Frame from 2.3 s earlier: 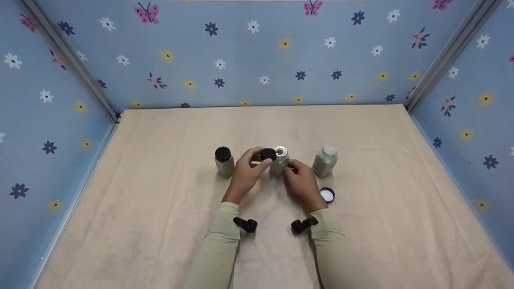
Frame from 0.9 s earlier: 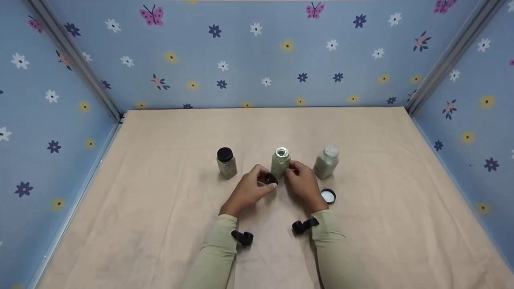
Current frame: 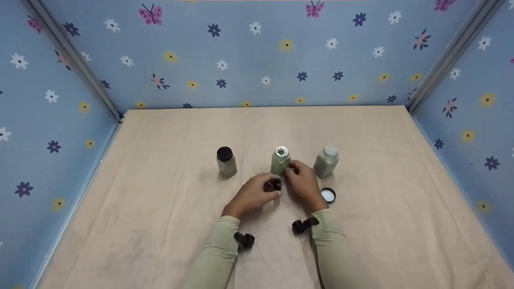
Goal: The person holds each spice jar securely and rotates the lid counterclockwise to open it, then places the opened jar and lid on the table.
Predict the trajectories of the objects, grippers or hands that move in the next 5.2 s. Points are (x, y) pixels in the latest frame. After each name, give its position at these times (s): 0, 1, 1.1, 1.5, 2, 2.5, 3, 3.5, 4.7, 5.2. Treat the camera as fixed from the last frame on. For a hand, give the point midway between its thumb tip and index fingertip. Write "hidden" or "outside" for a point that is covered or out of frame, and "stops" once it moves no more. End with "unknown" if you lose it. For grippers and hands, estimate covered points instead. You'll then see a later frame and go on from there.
black jar lid with white liner: (275, 185) (279, 194) stops
left hand: (275, 182) (279, 190) (279, 190) (279, 191) (278, 192) (276, 184) (264, 176) (255, 171) (226, 159) (220, 157)
right hand: (280, 161) (280, 161) (280, 161) (279, 161) (279, 161) (283, 161) (283, 164) (274, 167) (240, 171) (232, 167)

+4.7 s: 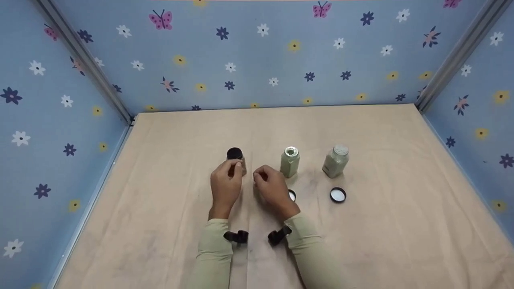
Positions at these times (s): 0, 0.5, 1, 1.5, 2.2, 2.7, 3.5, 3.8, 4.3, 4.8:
left hand: (236, 160) (230, 158) (226, 158) (222, 157) (218, 152) (221, 148) (225, 149) stops
right hand: (250, 171) (242, 168) (239, 166) (238, 162) stops

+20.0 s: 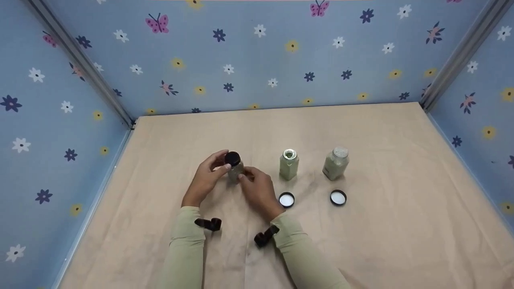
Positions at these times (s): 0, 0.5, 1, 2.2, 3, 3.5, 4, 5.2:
black jar lid: (232, 158) (232, 158) (232, 159) (231, 159) (232, 158) (231, 158) (231, 157) (215, 171)
left hand: (224, 155) (226, 154) (224, 155) (224, 156) (225, 155) (225, 155) (224, 154) (208, 167)

